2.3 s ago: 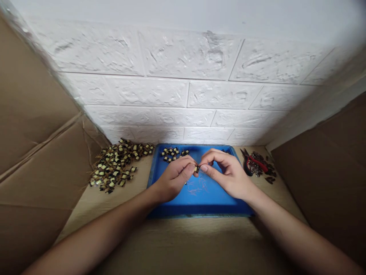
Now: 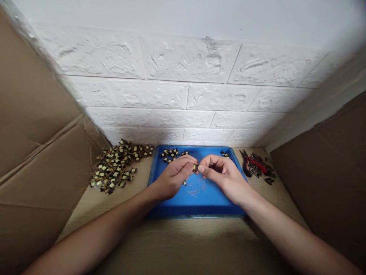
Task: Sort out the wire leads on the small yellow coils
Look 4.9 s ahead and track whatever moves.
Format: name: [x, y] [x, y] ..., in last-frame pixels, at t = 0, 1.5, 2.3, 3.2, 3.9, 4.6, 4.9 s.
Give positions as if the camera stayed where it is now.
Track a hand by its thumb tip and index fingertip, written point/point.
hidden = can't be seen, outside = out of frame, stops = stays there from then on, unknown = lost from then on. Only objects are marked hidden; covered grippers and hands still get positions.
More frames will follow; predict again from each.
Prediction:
small yellow and black coil with wire leads: [195, 167] [198, 176] [201, 175] [201, 174] [200, 176] [198, 175] [197, 174]
left hand: [195, 165]/[198, 173] [201, 181]/[199, 180] [201, 178]/[201, 180] [200, 174]/[202, 184] [199, 175]/[196, 186] [198, 173]/[195, 185] [196, 172]/[193, 185]
right hand: [197, 168]/[200, 173] [204, 171]/[205, 177] [207, 175]/[207, 175] [207, 172]/[202, 169] [204, 176]/[204, 179] stops

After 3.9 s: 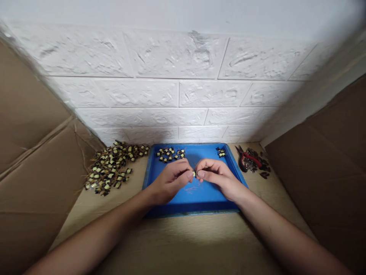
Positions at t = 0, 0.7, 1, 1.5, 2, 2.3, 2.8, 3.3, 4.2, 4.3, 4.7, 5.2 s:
right hand: [198, 173]/[198, 176] [196, 172]/[197, 175] [196, 171]/[195, 176] [196, 174]/[197, 177] [196, 173]/[198, 177] [196, 171]/[197, 175] [198, 170]/[199, 173] [199, 171]/[196, 172] [196, 171]/[193, 167] [197, 170]/[195, 167] [196, 174]/[196, 174] [197, 176]/[197, 176]

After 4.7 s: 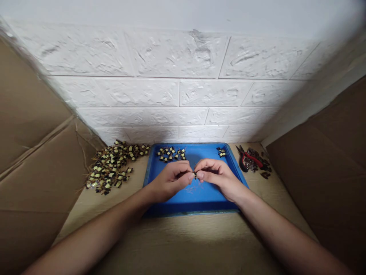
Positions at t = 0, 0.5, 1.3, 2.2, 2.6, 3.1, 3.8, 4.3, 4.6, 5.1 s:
left hand: [195, 176]/[188, 185] [195, 176]/[188, 186] [197, 176]/[187, 186] [195, 174]/[193, 185] [196, 174]/[191, 186] [197, 179]/[186, 188] [196, 176]/[191, 185] [196, 176]/[189, 186] [194, 171]/[189, 184] [192, 169]/[192, 179]
right hand: [197, 174]/[196, 174] [197, 176]/[197, 175] [198, 172]/[197, 172] [198, 171]/[199, 173] [201, 169]/[200, 171] [197, 173]/[195, 172] [199, 175]/[199, 173] [199, 174]/[197, 173] [201, 170]/[194, 167] [197, 171]/[197, 173]

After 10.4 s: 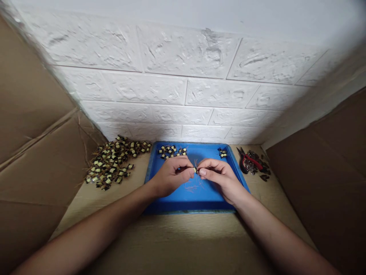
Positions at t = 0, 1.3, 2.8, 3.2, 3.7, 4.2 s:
small yellow and black coil with wire leads: [196, 170] [198, 170] [196, 175] [195, 177] [195, 178] [194, 175]
left hand: [194, 171]/[192, 179] [195, 170]/[193, 178] [197, 176]/[187, 184] [193, 177]/[186, 184] [191, 179]/[184, 186] [191, 173]/[184, 181]
right hand: [199, 171]/[199, 171] [200, 169]/[201, 175] [201, 178]/[203, 180] [202, 180]/[202, 183] [203, 181]/[199, 184] [200, 182]/[197, 182]

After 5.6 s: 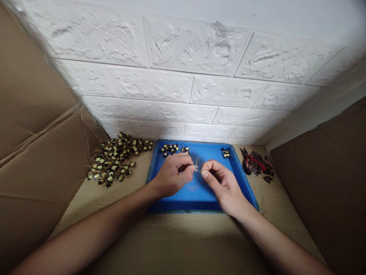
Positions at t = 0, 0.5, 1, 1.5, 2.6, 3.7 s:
small yellow and black coil with wire leads: [196, 168] [198, 170] [199, 173] stops
left hand: [192, 168]/[188, 177] [197, 170]/[192, 179] [197, 175]/[187, 182] stops
right hand: [203, 170]/[204, 177] [200, 173]/[202, 180] [205, 176]/[206, 180] [207, 178]/[205, 176] [201, 175]/[201, 175] [201, 176]/[201, 176]

